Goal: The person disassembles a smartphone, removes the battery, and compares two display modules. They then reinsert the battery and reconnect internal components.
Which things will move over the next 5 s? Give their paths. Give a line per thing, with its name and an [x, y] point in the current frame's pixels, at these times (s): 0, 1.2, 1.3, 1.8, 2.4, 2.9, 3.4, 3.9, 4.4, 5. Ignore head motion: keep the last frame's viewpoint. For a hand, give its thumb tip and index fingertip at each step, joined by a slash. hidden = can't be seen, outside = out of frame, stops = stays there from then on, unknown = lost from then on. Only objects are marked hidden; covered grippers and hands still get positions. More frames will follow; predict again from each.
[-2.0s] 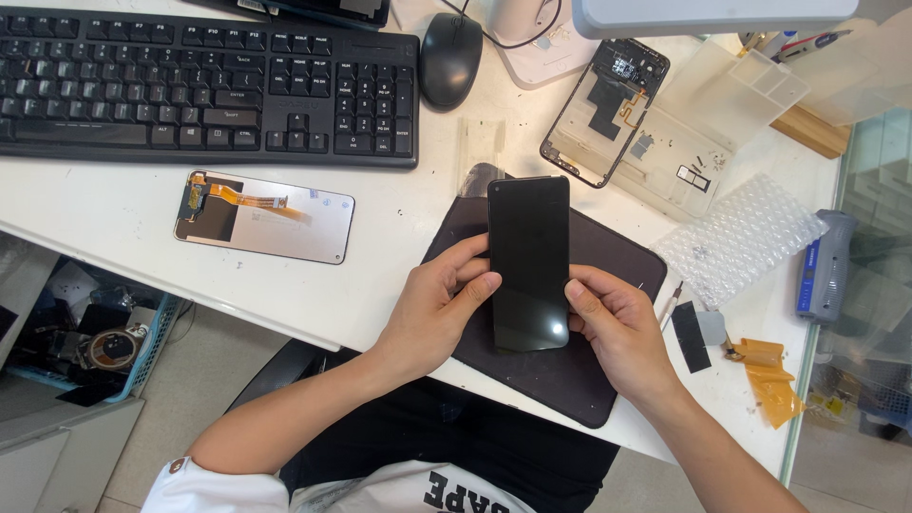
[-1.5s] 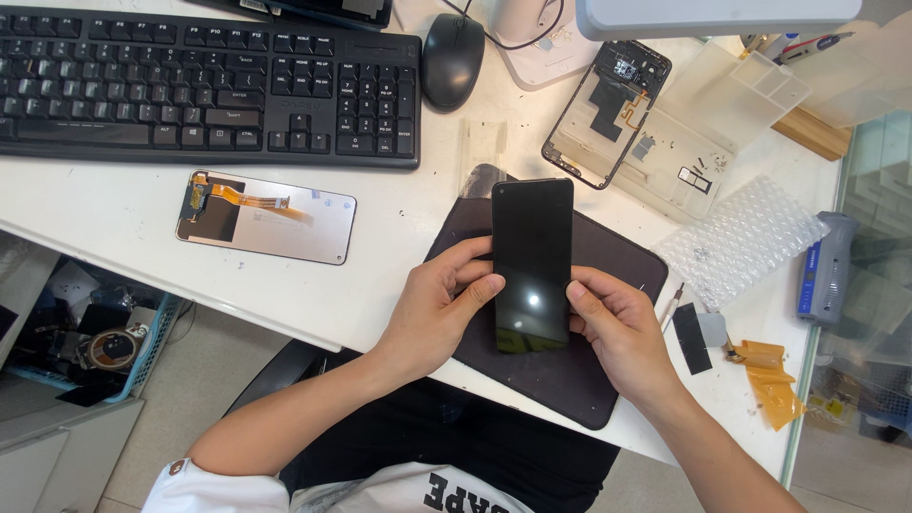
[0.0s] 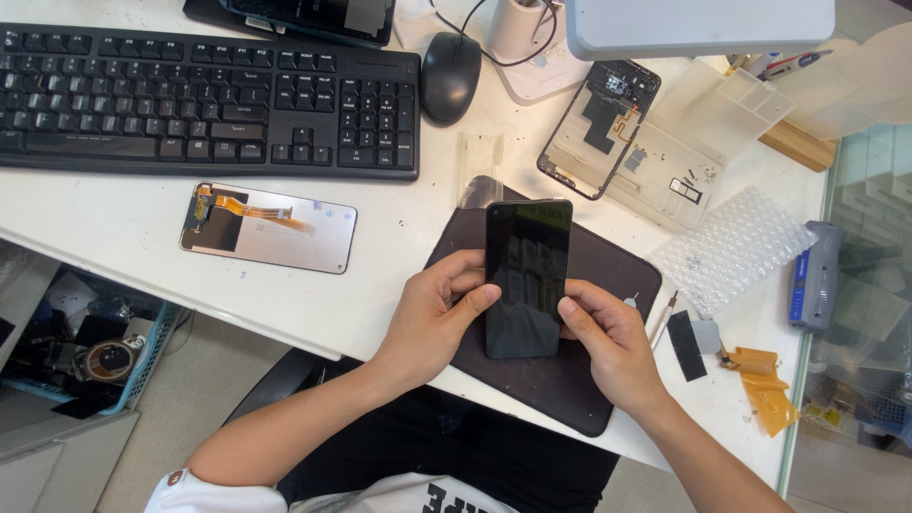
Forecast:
smartphone body with mainboard: [526, 278] [526, 281] [527, 280] [528, 280] [527, 282] [570, 301] [577, 312] [542, 306] [529, 296] [520, 306]
white phone battery with yellow edges: hidden hidden hidden hidden hidden hidden [584, 339] [543, 332] [533, 323] [522, 333]
left hand: [497, 290]/[505, 261] [498, 292]/[506, 265] [498, 292]/[506, 263] [498, 292]/[505, 264] [502, 294]/[506, 266] [530, 339]/[551, 297] [535, 329]/[536, 267] [528, 318]/[540, 310] [515, 303]/[530, 293] [508, 291]/[520, 304]
right hand: [565, 303]/[540, 290] [555, 308]/[540, 294] [557, 306]/[540, 292] [560, 307]/[543, 291] [565, 301]/[541, 289] [611, 334]/[527, 286] [636, 332]/[512, 312] [566, 316]/[526, 314] [557, 316]/[527, 302] [545, 332]/[522, 311]

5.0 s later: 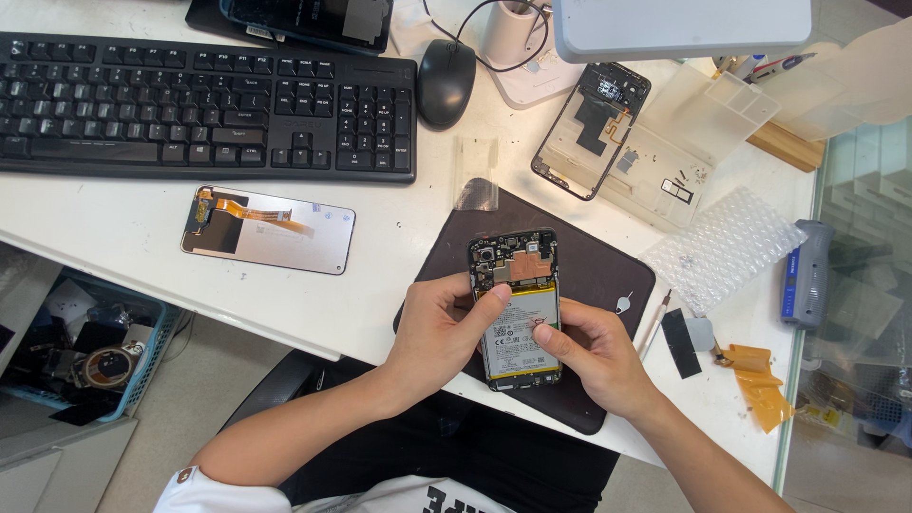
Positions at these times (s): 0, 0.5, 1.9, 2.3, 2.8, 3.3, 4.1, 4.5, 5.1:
smartphone body with mainboard: [516, 308] [513, 315] [491, 319] [493, 320] [495, 320] [490, 314] [481, 311] [484, 316] [496, 326]
white phone battery with yellow edges: [519, 333] [518, 339] [489, 340] [492, 341] [491, 342] [488, 337] [555, 370] [606, 277] [578, 266]
left hand: [504, 292]/[516, 305] [502, 292]/[520, 295] [447, 266]/[529, 320] [454, 268]/[531, 324] [455, 265]/[532, 326] [447, 267]/[530, 292] [438, 257]/[525, 290] [450, 267]/[537, 287] [489, 294]/[536, 316]
right hand: [541, 333]/[519, 313] [540, 335]/[516, 317] [522, 294]/[523, 283] [525, 300]/[527, 288] [524, 299]/[530, 291] [494, 346]/[536, 346] [604, 362]/[601, 379] [656, 251]/[649, 267] [601, 249]/[602, 257]

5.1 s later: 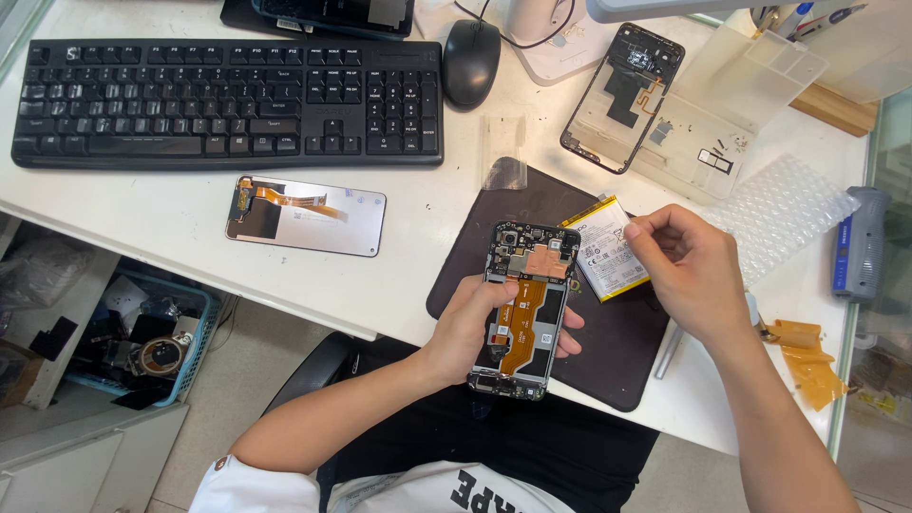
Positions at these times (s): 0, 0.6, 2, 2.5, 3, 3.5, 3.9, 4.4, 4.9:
smartphone body with mainboard: [523, 309] [530, 310] [529, 311] [531, 310] [533, 307] [538, 301] [527, 283] [519, 285] [528, 283]
left hand: [515, 277]/[564, 299] [516, 282]/[568, 292] [505, 272]/[557, 318] [505, 267]/[561, 310] [503, 266]/[562, 315] [501, 264]/[559, 278] [489, 252]/[562, 253] [482, 264]/[555, 253] [484, 273]/[542, 263]
right hand: [632, 230]/[634, 239] [623, 243]/[628, 227] [531, 293]/[535, 278] [532, 287]/[536, 274] [542, 293]/[545, 282] [557, 343]/[567, 330] [517, 389]/[593, 277] [502, 377]/[572, 274] [510, 375]/[595, 274]

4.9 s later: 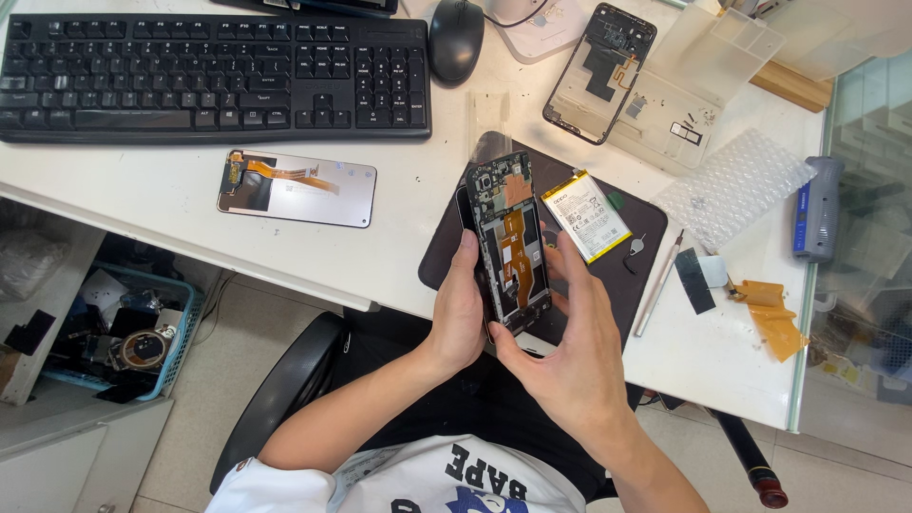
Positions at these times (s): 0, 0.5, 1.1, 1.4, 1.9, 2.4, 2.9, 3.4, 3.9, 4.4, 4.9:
smartphone body with mainboard: [510, 245] [618, 206] [584, 262] [571, 260] [575, 260] [570, 261] [571, 268] stops
display module with red tab and red film: [469, 228] [510, 275] [418, 230] [251, 94] [209, 53] stops
display module with silver and black back: [296, 188] [296, 188] [296, 188] [296, 188] [296, 188] [299, 183] [299, 206] [468, 363] [488, 364] [489, 364] [486, 350]
left hand: [467, 237]/[523, 227] [481, 239]/[542, 249] [400, 222]/[417, 185] [225, 51]/[241, 51] [201, 14]/outside [277, 231]/[285, 150] [308, 239]/[285, 205] [475, 360]/[475, 348] [501, 360]/[508, 340] [498, 363]/[499, 350] [492, 353]/[491, 333]
right hand: [495, 333]/[572, 232] [607, 318]/[647, 218] [643, 305]/[587, 259] [620, 296]/[580, 258] [630, 292]/[593, 259] [627, 296]/[587, 263] [623, 305]/[576, 277] [624, 307]/[572, 281] [619, 310]/[571, 282] [616, 313]/[572, 286] [607, 312]/[572, 284]

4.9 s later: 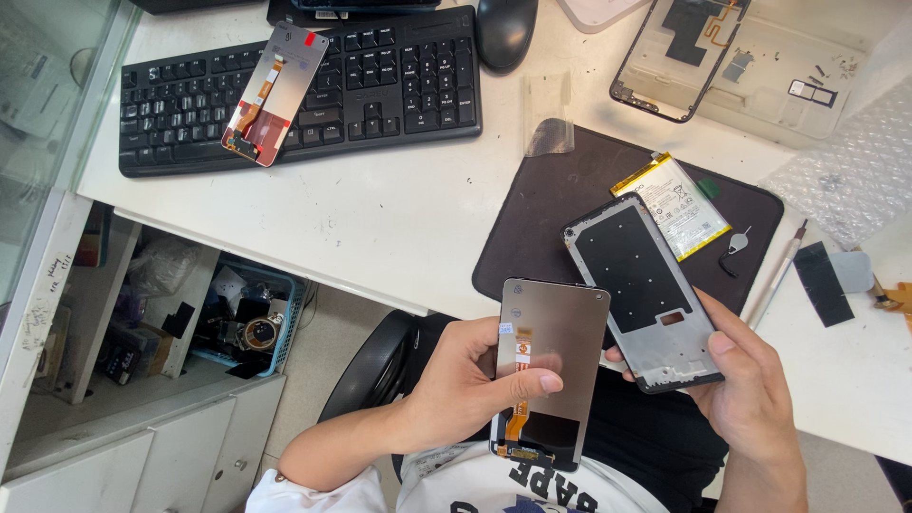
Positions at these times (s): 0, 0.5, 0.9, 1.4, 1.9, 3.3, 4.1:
smartphone body with mainboard: [646, 294] [626, 290] [622, 292] [609, 285] stops
display module with silver and black back: [550, 373] [555, 379] [558, 382] [557, 382] [555, 379] [637, 358] [732, 364]
left hand: [549, 383]/[554, 356] [558, 394]/[554, 369] [562, 397]/[552, 376] [562, 397]/[554, 373] [560, 391]/[559, 363] [639, 363]/[614, 329] [581, 314]/[541, 236]
right hand: [713, 332]/[670, 292] [695, 322]/[670, 288] [689, 322]/[665, 288] [666, 311]/[657, 283] [644, 322]/[664, 280] [653, 383]/[627, 338] [791, 371]/[709, 325]

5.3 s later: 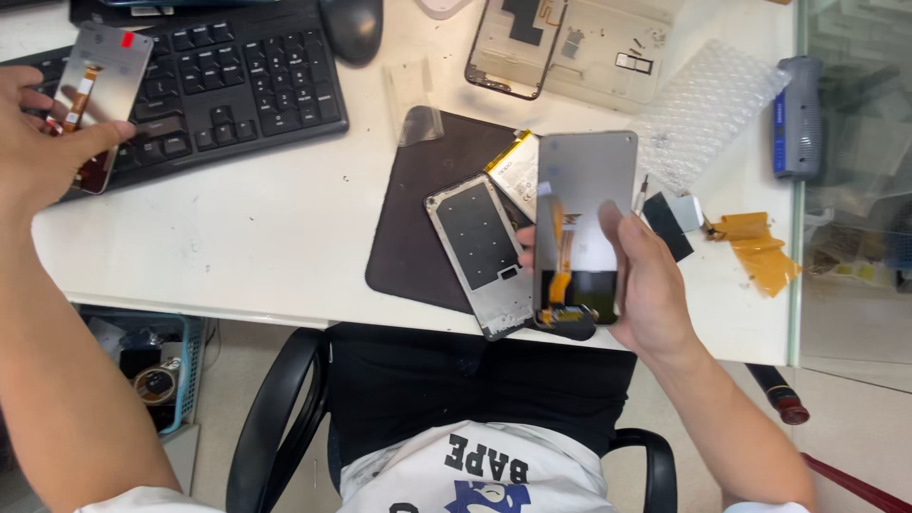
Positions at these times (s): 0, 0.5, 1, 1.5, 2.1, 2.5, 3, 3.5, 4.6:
display module with red tab and red film: [97, 104] [103, 107] [216, 68] [495, 115] [490, 135] [488, 153] [491, 172] stops
display module with silver and black back: [584, 228] [544, 179] [566, 146] [606, 108] [576, 137] [568, 153] [570, 146] [560, 148] [568, 148]
left hand: [135, 127]/[38, 74] [140, 134]/[38, 83] [207, 64]/[191, 40] [496, 88]/[506, 74] [487, 109]/[500, 102] [483, 131]/[502, 127] [475, 141]/[491, 139] stops
right hand: [625, 210]/[555, 202] [582, 149]/[515, 152] [599, 114]/[538, 116] [588, 130]/[589, 80] [573, 142]/[558, 119] [561, 158]/[550, 161] [565, 144]/[539, 138] [552, 144]/[536, 134] [558, 154]/[540, 139]

